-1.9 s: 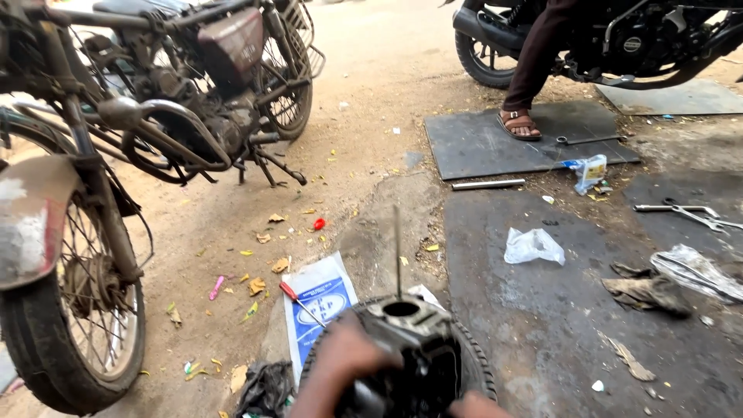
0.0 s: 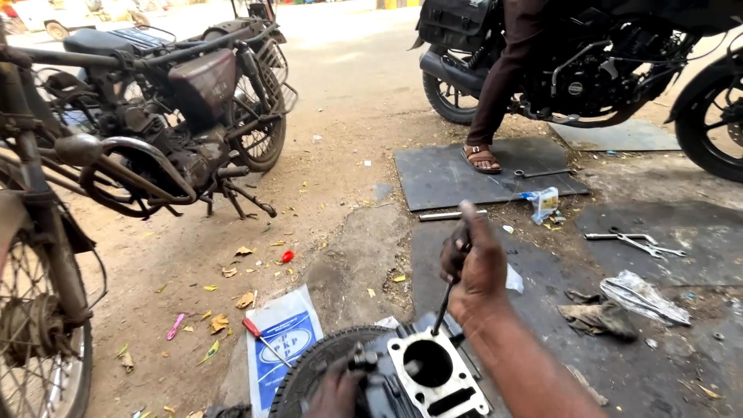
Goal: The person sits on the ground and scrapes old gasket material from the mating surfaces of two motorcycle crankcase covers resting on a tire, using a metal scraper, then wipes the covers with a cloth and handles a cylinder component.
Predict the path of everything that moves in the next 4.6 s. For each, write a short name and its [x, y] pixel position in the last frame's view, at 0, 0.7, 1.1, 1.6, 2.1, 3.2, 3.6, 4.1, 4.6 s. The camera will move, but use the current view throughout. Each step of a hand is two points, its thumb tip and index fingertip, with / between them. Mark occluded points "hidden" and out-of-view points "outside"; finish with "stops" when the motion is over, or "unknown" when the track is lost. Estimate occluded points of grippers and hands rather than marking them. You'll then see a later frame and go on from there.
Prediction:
engine cylinder block: hidden [396, 377] [394, 376] [388, 380] [371, 382] [359, 384] [363, 386] [369, 385] [376, 387]
long metal rod tool: [446, 300] [439, 319] [450, 318] [450, 318] [451, 320] [443, 320] [430, 335] [431, 337] [468, 310]
right hand: [463, 206]/[467, 242] [468, 254]/[470, 282] [503, 260]/[475, 268] [492, 275]/[487, 282] [478, 287]/[487, 303] [457, 283]/[467, 281] [446, 331]/[451, 334] [440, 333]/[449, 334] outside/[468, 380]

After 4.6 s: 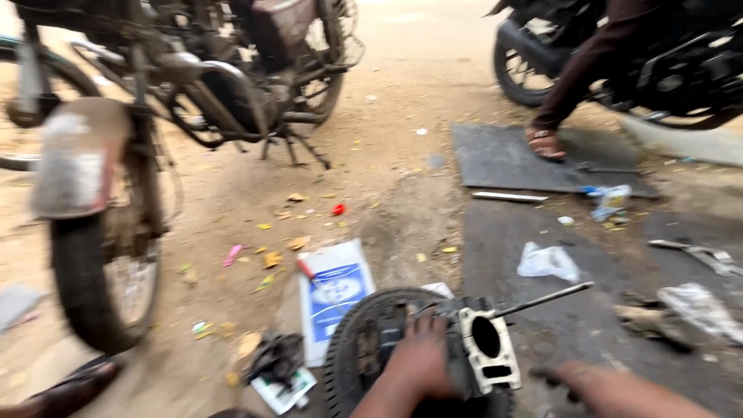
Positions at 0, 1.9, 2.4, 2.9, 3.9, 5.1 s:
engine cylinder block: [476, 346] [564, 357] stops
black cloth rag: [275, 358] [470, 341] [425, 324] [444, 342] [420, 326] [460, 344]
left hand: [457, 395]/[438, 318] [437, 298]/[436, 288] [448, 360]/[451, 349] [427, 370]/[437, 360] [411, 310]/[469, 305] [511, 353]/[495, 323]
right hand: [560, 410]/[546, 361] [545, 351]/[517, 330] unknown

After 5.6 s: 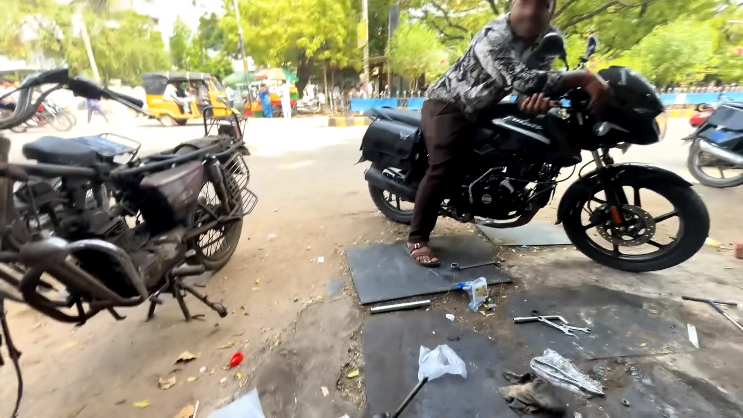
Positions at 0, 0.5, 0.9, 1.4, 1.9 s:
long metal rod tool: [410, 397] [410, 397] [410, 397] [410, 397] [426, 405]

